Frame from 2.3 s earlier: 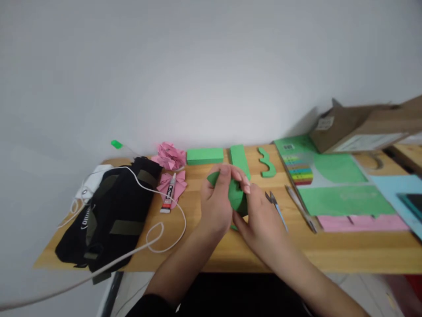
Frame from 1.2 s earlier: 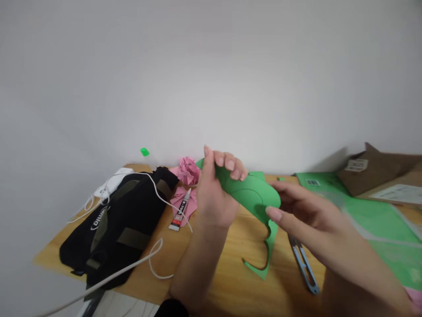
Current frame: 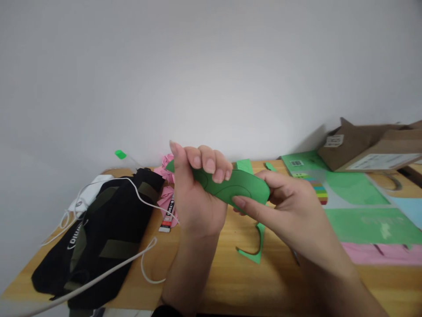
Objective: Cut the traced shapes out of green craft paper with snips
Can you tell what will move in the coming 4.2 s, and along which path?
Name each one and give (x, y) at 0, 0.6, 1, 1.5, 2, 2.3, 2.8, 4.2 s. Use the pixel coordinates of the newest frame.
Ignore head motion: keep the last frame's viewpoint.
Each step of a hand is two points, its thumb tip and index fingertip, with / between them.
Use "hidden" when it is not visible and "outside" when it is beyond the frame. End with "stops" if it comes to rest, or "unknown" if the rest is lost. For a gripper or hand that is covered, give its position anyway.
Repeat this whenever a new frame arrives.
green cloud-shaped paper cutout: (228, 184) (224, 183) (229, 181) (258, 165) (267, 161) (266, 161) (250, 154) (179, 128)
left hand: (164, 134)/(197, 171) (157, 138)/(199, 167) (171, 142)/(223, 152) (260, 157)/(261, 160) (282, 173)/(282, 196) (281, 170)/(270, 197) (262, 163)/(257, 185) (189, 136)/(204, 146)
right hand: (232, 196)/(241, 202) (228, 197)/(240, 205) (234, 198)/(251, 205) (260, 193)/(270, 192) (268, 186)/(281, 184) (268, 185)/(281, 184) (273, 174)/(280, 183) (281, 173)/(285, 188)

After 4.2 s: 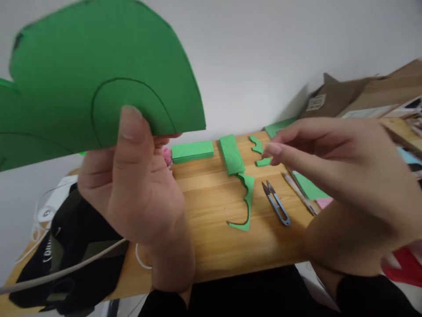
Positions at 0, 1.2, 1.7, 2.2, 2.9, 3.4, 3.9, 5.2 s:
green cloud-shaped paper cutout: (86, 84) hidden hidden (214, 108) (201, 178) (196, 176) (198, 177) (195, 184)
long scalloped green paper offcut: (249, 201) (254, 223) (260, 222) (265, 224) (209, 209) (205, 210) (206, 209) (219, 215)
blue-handled thread snips: (276, 203) (276, 203) (276, 203) (276, 203) (276, 201) (282, 195) (287, 191) (281, 186)
right hand: (264, 142)/(268, 158) (254, 195)/(260, 195) (267, 202)/(271, 195) (280, 208)/(284, 203) (273, 201)/(277, 197) (288, 208)/(283, 204) (290, 200)/(287, 197) (227, 200)/(234, 208)

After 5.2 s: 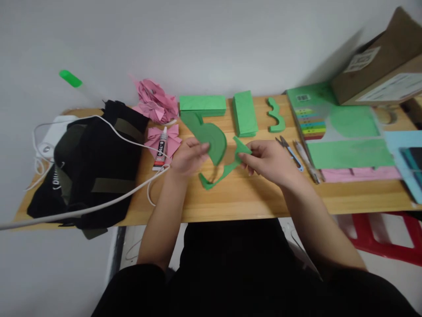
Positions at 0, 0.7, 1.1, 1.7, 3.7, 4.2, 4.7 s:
green cloud-shaped paper cutout: (206, 135) (203, 127) (200, 127) (195, 124) (256, 132) (306, 136) (358, 139)
long scalloped green paper offcut: (226, 170) (297, 190) (347, 204) (273, 171) (372, 218) outside outside
left hand: (214, 141)/(206, 146) (207, 131)/(209, 139) (206, 127)/(205, 137) (201, 125)/(198, 135) (264, 137)/(257, 144) (310, 143)/(305, 148) (374, 148)/(361, 152)

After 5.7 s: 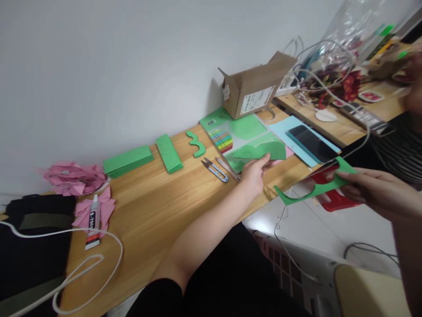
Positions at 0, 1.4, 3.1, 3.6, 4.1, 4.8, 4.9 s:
green cloud-shaped paper cutout: (257, 152) (246, 68) (245, 79) (256, 135) (241, 184) (152, 197) (150, 198)
long scalloped green paper offcut: (316, 189) (278, 132) hidden hidden hidden hidden hidden
pack of green craft paper: (243, 137) (218, 118) (217, 118) (235, 132) (239, 138) stops
left hand: (274, 148)/(267, 158) (258, 74)/(265, 62) (258, 82)/(262, 77) (276, 134)/(264, 146) (253, 190)/(245, 195) (166, 203)/(165, 221) (155, 199)/(159, 217)
right hand: (337, 173)/(349, 189) (288, 124)/(282, 128) unknown

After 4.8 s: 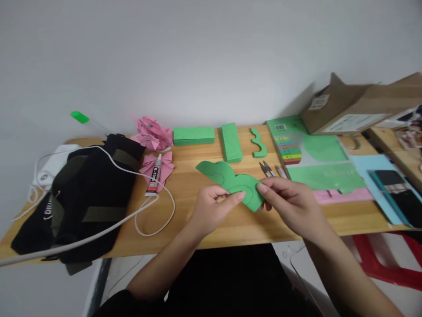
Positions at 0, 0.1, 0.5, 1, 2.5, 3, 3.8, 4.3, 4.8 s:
green cloud-shaped paper cutout: (232, 181) (232, 182) (234, 196) (245, 201) (240, 198) (244, 197) (242, 193) (242, 186) (235, 182)
left hand: (246, 193)/(237, 209) (242, 186)/(236, 203) (242, 173)/(250, 189) (253, 181)/(254, 203) (249, 197)/(238, 217) (242, 191)/(238, 211) (258, 192)/(251, 217) (258, 192)/(252, 214) (249, 186)/(244, 206)
right hand: (254, 186)/(255, 200) (256, 186)/(257, 200) (258, 197)/(257, 211) (263, 202)/(259, 208) (260, 190)/(265, 205) (264, 190)/(273, 206) (260, 192)/(262, 202) (255, 192)/(263, 203) (263, 177)/(262, 187)

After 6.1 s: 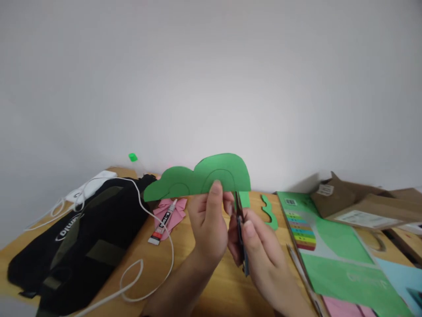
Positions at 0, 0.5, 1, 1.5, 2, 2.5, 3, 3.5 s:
green cloud-shaped paper cutout: (199, 179) (199, 177) (222, 189) stops
blue-handled thread snips: (241, 233) (238, 234) (261, 230) stops
left hand: (218, 179)/(232, 206) (217, 175)/(230, 201) (248, 188)/(254, 225) (247, 186)/(252, 223) (247, 188)/(254, 224) (245, 189)/(256, 223) (250, 188)/(256, 224) (249, 189)/(257, 222)
right hand: (239, 220)/(234, 244) (238, 226)/(233, 249) (262, 215)/(244, 238) (265, 212)/(248, 241) (265, 213)/(252, 244) (267, 212)/(256, 247) (266, 212)/(252, 244) (264, 213)/(254, 244)

